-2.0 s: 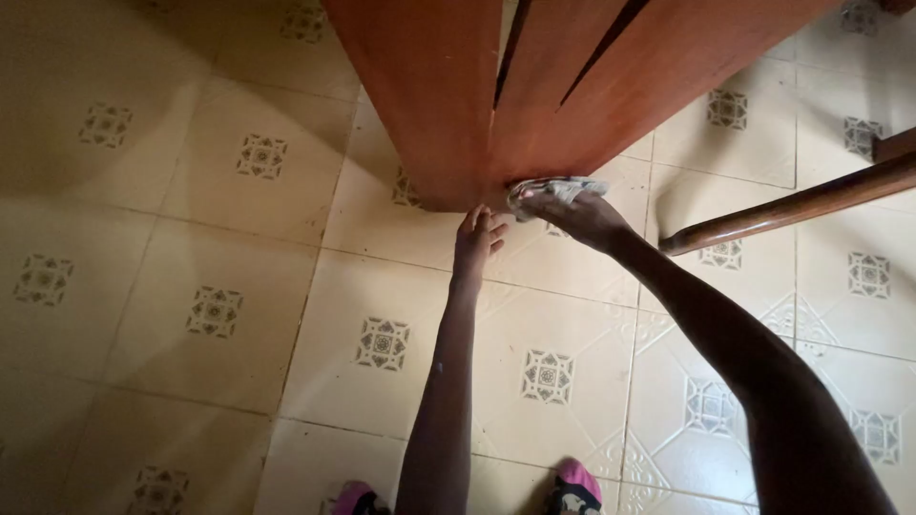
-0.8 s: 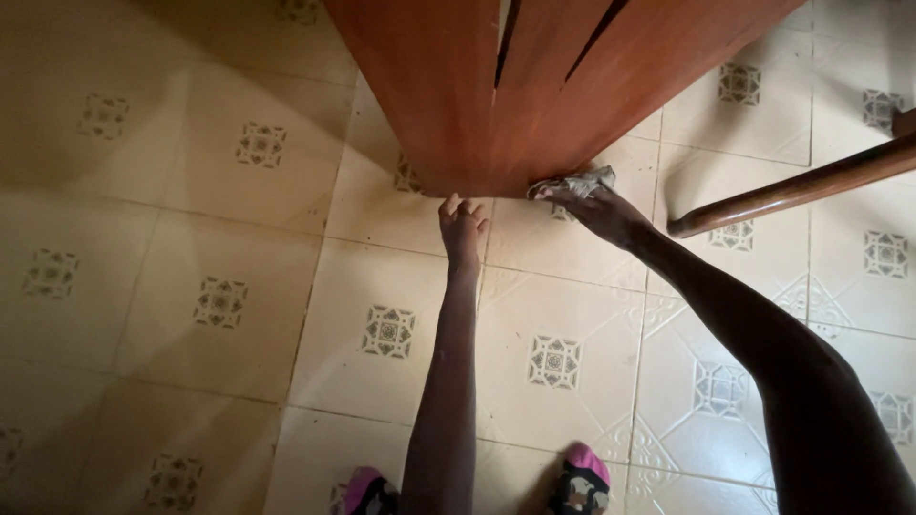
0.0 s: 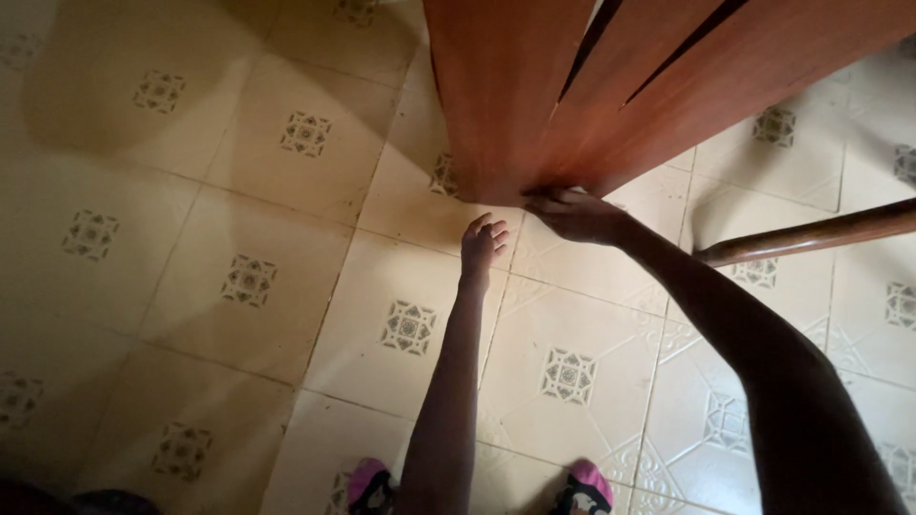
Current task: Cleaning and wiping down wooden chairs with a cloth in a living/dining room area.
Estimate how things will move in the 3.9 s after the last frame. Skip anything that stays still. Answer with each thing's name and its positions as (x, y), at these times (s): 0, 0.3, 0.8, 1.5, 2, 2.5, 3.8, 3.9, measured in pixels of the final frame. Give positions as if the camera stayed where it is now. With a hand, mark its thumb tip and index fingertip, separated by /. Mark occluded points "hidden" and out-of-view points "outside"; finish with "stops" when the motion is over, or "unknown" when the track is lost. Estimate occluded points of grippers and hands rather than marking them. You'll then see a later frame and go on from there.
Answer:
pale cleaning cloth: (561, 195) (469, 180) (474, 156) (500, 167) (536, 69) (457, 93) (438, 36) (440, 36)
left hand: (489, 225)/(491, 214) (466, 210)/(466, 196) (528, 169)/(483, 142) (521, 229)/(517, 175) (576, 159)/(582, 79) (536, 147)/(475, 98) (506, 104)/(456, 32) (504, 111)/(455, 41)
right hand: (552, 221)/(528, 202) (479, 212)/(453, 199) (520, 152)/(481, 138) (529, 203)/(496, 170) (582, 112)/(582, 53) (508, 139)/(478, 108) (498, 93)/(474, 25) (495, 99)/(475, 30)

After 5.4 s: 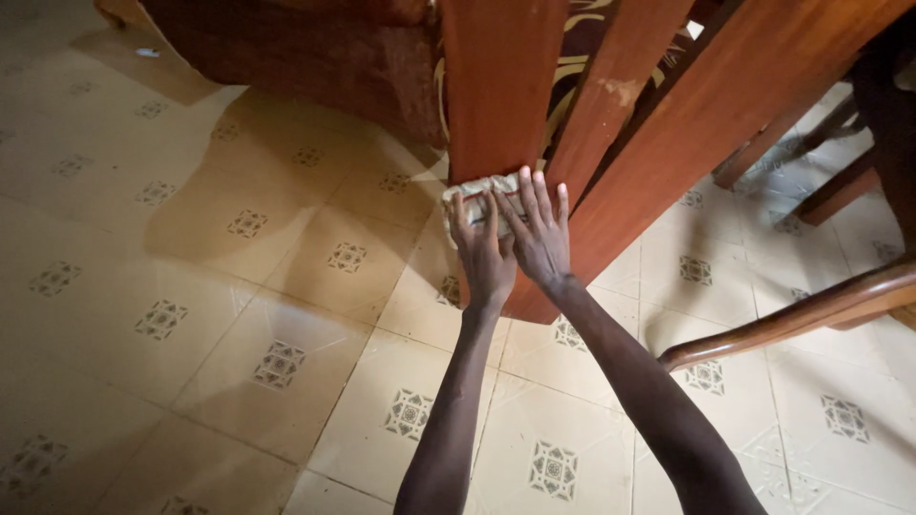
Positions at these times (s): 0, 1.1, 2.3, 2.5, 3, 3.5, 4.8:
pale cleaning cloth: (482, 200) (539, 148) outside outside outside hidden hidden
left hand: (514, 230)/(488, 189) (575, 200)/(574, 145) outside outside outside unknown
right hand: (514, 224)/(500, 186) (574, 172)/(590, 135) outside outside outside unknown

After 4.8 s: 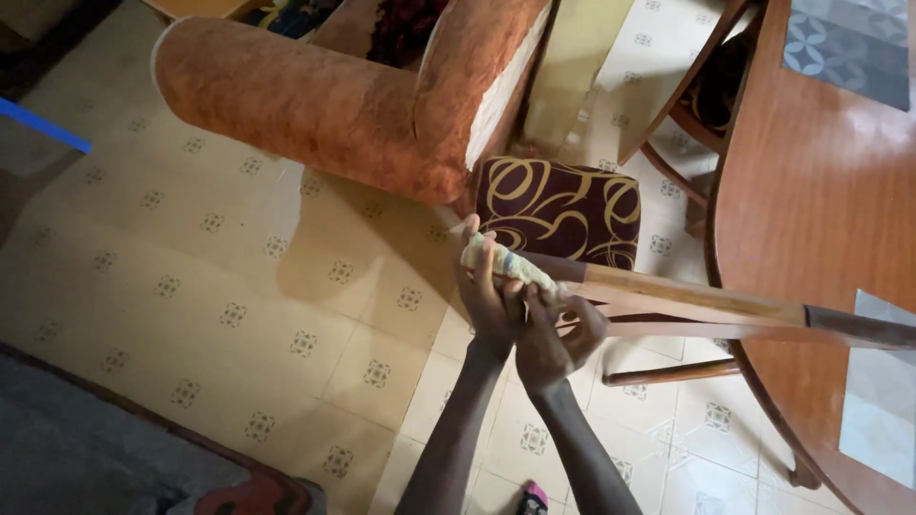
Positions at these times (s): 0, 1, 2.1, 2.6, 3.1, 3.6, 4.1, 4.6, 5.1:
pale cleaning cloth: (510, 265) (531, 268) (514, 290) (514, 290) (505, 290) (499, 313) stops
left hand: (513, 288)/(484, 238) (514, 266)/(495, 234) (512, 293)/(467, 272) (508, 290)/(469, 266) (505, 292)/(467, 273) (499, 310)/(468, 293) (498, 319)/(467, 301) (501, 316)/(470, 307) (495, 321)/(468, 309)
right hand: (528, 292)/(534, 290) (547, 289)/(553, 280) (535, 300)/(537, 303) (537, 298)/(535, 300) (531, 297)/(528, 299) (520, 322)/(519, 319) (516, 326)/(517, 321) (520, 322)/(521, 320) (514, 327)/(511, 324)

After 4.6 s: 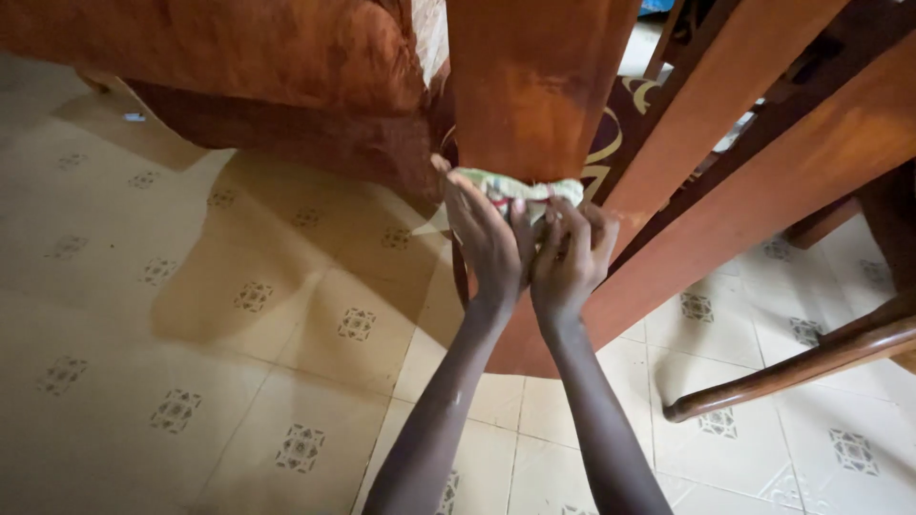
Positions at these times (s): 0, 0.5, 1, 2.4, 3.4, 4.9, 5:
pale cleaning cloth: (520, 196) (499, 270) (496, 301) (474, 325) (515, 374) (305, 220) (304, 191)
left hand: (517, 199)/(447, 173) (498, 278)/(448, 259) (493, 305)/(448, 289) (462, 324)/(453, 313) (493, 375)/(486, 362) (284, 216)/(268, 200) (282, 183)/(262, 163)
right hand: (558, 211)/(563, 200) (535, 282)/(529, 273) (519, 310)/(517, 306) (485, 336)/(489, 335) (488, 367)/(533, 372) (319, 219)/(334, 207) (321, 194)/(337, 183)

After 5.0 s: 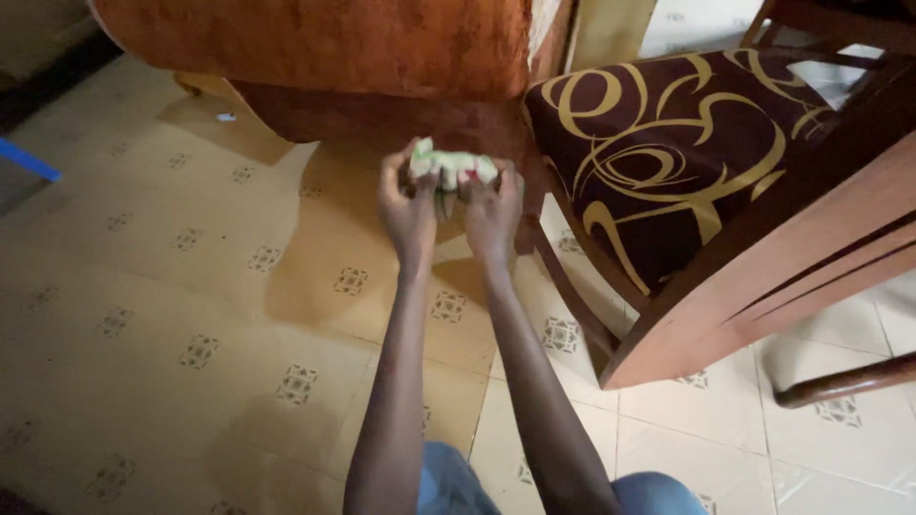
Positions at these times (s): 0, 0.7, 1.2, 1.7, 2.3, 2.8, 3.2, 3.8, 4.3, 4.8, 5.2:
pale cleaning cloth: (451, 172) (480, 116) (502, 145) (518, 160) (526, 185) (576, 262) (633, 248) (624, 270) (594, 301) (597, 310) (604, 305)
left hand: (435, 165)/(415, 146) (470, 105)/(457, 97) (495, 137)/(487, 128) (518, 146)/(507, 144) (521, 177)/(510, 170) (561, 236)/(553, 223) (622, 241)/(634, 216) (614, 279)/(623, 259) (588, 304)/(598, 288) (586, 314)/(594, 295) (590, 310)/(600, 296)
right hand: (466, 174)/(479, 163) (485, 121)/(496, 116) (508, 153)/(532, 158) (525, 187)/(534, 188) (530, 208)/(538, 210) (591, 292)/(598, 299) (640, 278)/(661, 286) (630, 296)/(648, 308) (599, 317)/(621, 322) (599, 316)/(613, 315) (606, 311)/(621, 307)

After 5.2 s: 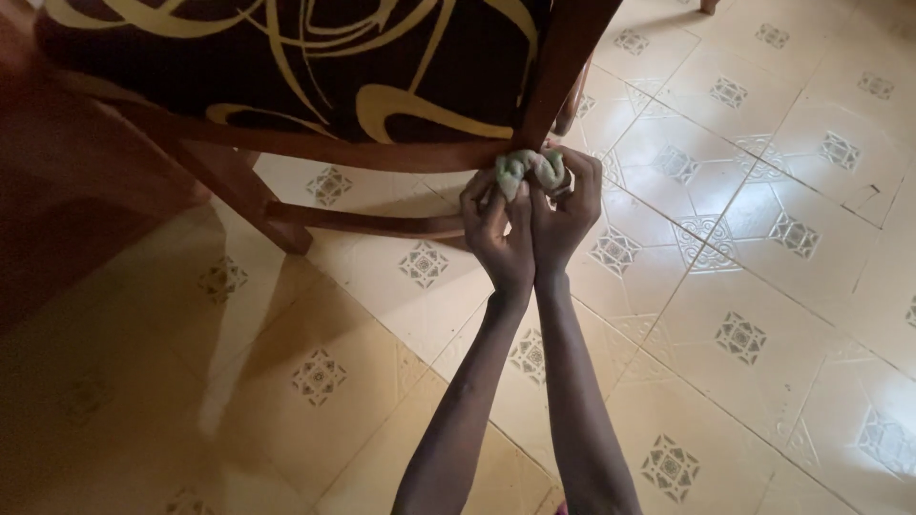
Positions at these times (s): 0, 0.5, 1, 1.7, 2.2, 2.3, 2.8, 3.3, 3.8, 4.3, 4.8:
pale cleaning cloth: (530, 172) (503, 218) (503, 216) (508, 202) (399, 174) (365, 169) (233, 104) hidden hidden hidden hidden
wooden chair with maroon and gold seat: (351, 57) (351, 57) (351, 57) (351, 57) (351, 57) (351, 57) (351, 57) (351, 57) (351, 57) outside outside
left hand: (524, 193)/(514, 170) (494, 225)/(488, 211) (494, 223)/(491, 211) (492, 211)/(486, 197) (364, 180)/(350, 176) (329, 188)/(317, 184) (168, 94)/(180, 93) unknown
right hand: (534, 176)/(551, 153) (509, 225)/(524, 205) (507, 227)/(519, 205) (507, 206)/(540, 200) (399, 194)/(406, 176) (367, 209)/(360, 191) (482, 35)/(495, 23) unknown

